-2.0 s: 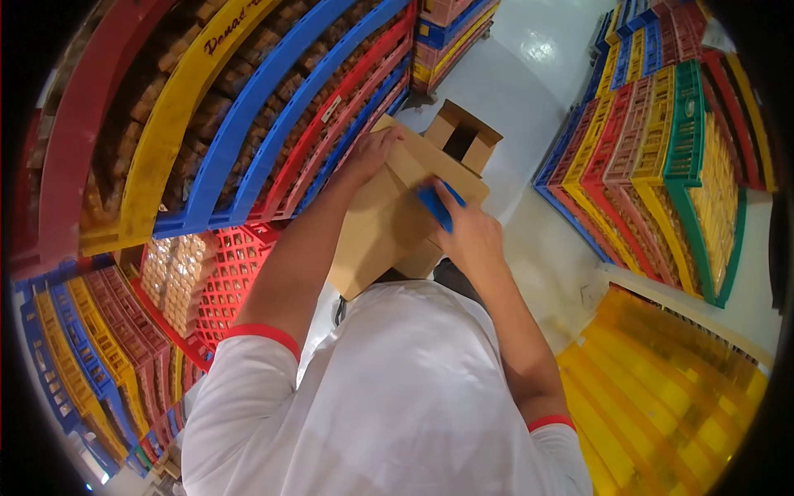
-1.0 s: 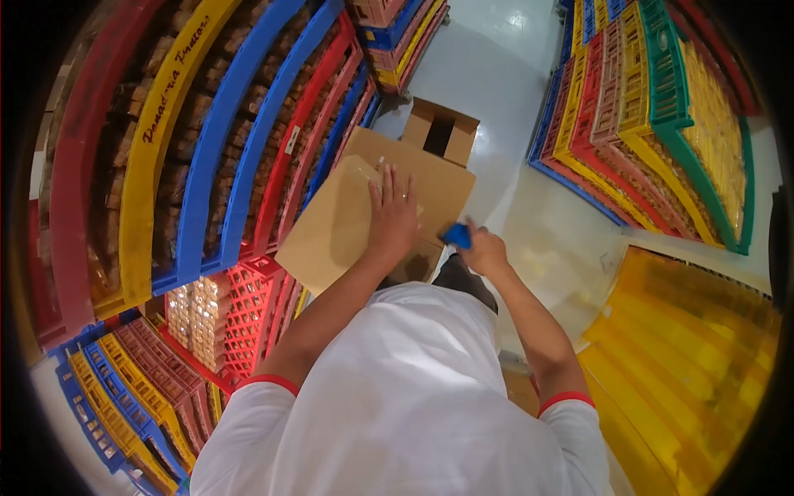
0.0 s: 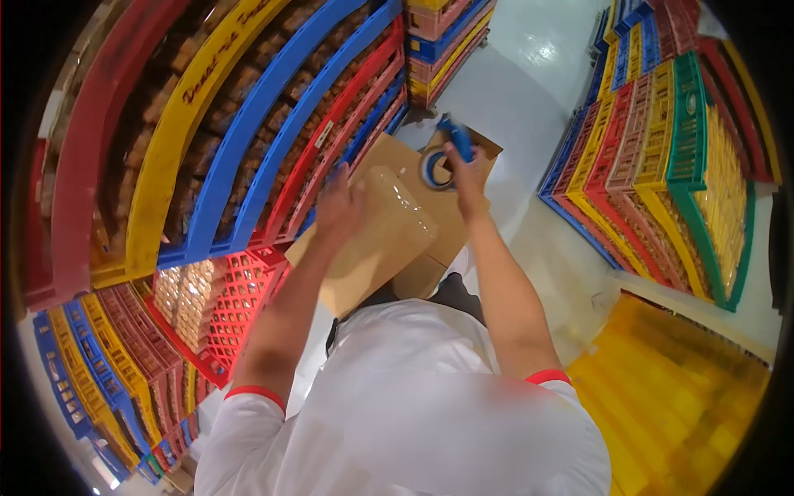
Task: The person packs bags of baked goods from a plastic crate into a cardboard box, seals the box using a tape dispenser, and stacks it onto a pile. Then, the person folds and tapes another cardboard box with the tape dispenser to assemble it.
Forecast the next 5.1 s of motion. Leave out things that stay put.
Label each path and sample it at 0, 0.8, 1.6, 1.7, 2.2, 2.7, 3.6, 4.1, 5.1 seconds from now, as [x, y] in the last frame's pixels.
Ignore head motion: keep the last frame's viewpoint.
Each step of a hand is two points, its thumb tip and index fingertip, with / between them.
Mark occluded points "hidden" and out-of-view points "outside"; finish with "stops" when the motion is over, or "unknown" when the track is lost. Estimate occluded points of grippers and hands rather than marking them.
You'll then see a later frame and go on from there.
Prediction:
blue tape dispenser: [447, 154] [433, 191] [464, 235] [479, 228] [443, 196] [395, 117] [465, 214] [418, 192] [446, 214]
left hand: [366, 189]/[352, 170] [374, 190]/[382, 174] [404, 193]/[399, 166] [398, 202]/[392, 169] [337, 270]/[339, 295] [387, 236]/[368, 180] [410, 208]/[401, 180] [367, 145]/[370, 152] [373, 135]/[381, 146]
right hand: [448, 143]/[462, 149] [426, 183]/[437, 176] [467, 224]/[464, 229] [488, 219]/[475, 226] [452, 185]/[437, 194] [394, 126]/[422, 105] [452, 228]/[482, 196] [427, 215]/[420, 170] [450, 236]/[444, 196]

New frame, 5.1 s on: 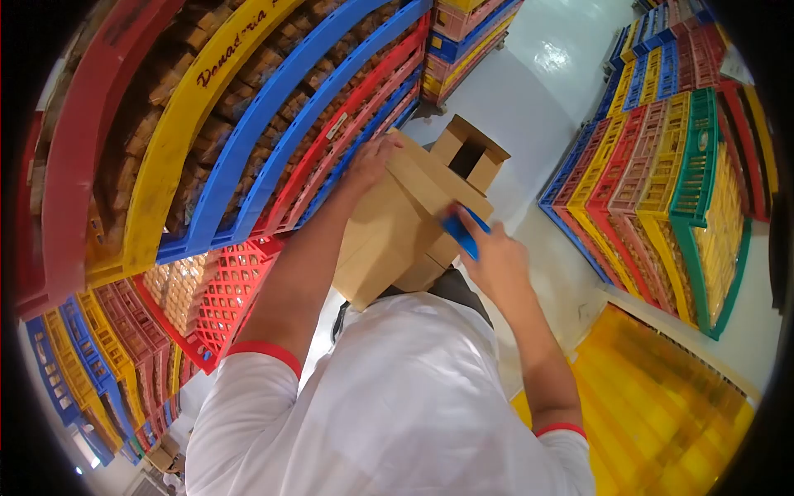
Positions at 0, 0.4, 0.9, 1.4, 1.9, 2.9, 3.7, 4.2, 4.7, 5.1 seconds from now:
brown cardboard box: [382, 233] [392, 231] [385, 218] [391, 222] [376, 234] [391, 226] [378, 240] [417, 201] [379, 238] [377, 235]
blue tape dispenser: [463, 228] [473, 240] [492, 239] [443, 163] [428, 194] [429, 159] [444, 141] [535, 227] [481, 229] [411, 228]
left hand: [393, 135]/[398, 147] [443, 205]/[443, 163] [453, 220]/[466, 178] [456, 222]/[466, 181] [377, 168]/[373, 172] [393, 155]/[385, 161] [330, 182]/[335, 186] [358, 243]/[364, 224] [300, 220]/[320, 213] [361, 257]/[356, 221]
right hand: [464, 250]/[464, 210] [476, 259]/[476, 229] [496, 238]/[495, 237] [446, 161]/[446, 164] [439, 217]/[445, 180] [428, 150]/[429, 153] [445, 151]/[438, 151] [535, 232]/[505, 219] [478, 239]/[462, 231] [414, 236]/[410, 229]

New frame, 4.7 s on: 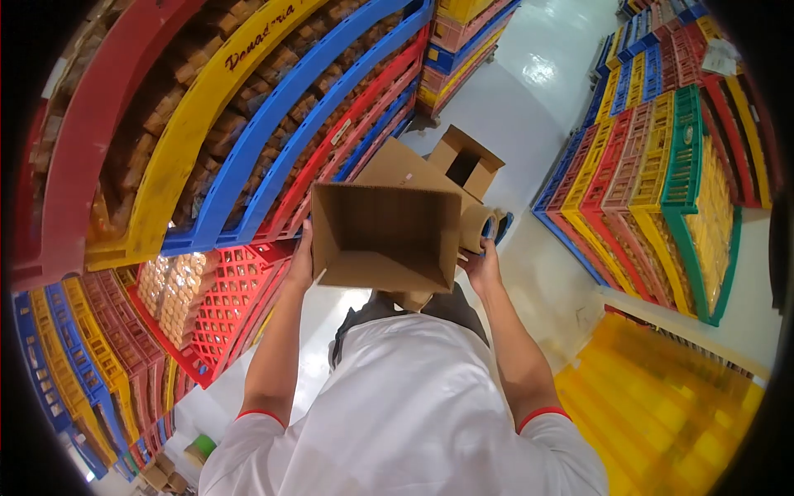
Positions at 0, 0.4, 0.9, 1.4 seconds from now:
brown cardboard box: [386, 238] [383, 237] [388, 220] [448, 153]
blue tape dispenser: [484, 228] [417, 228] [478, 216] [439, 238]
left hand: [308, 219]/[327, 215] [367, 259]/[362, 223] [343, 261]/[357, 251] [394, 173]/[415, 168]
right hand: [482, 238]/[465, 232] [420, 236]/[415, 231] [475, 220]/[470, 220] [437, 249]/[446, 240]

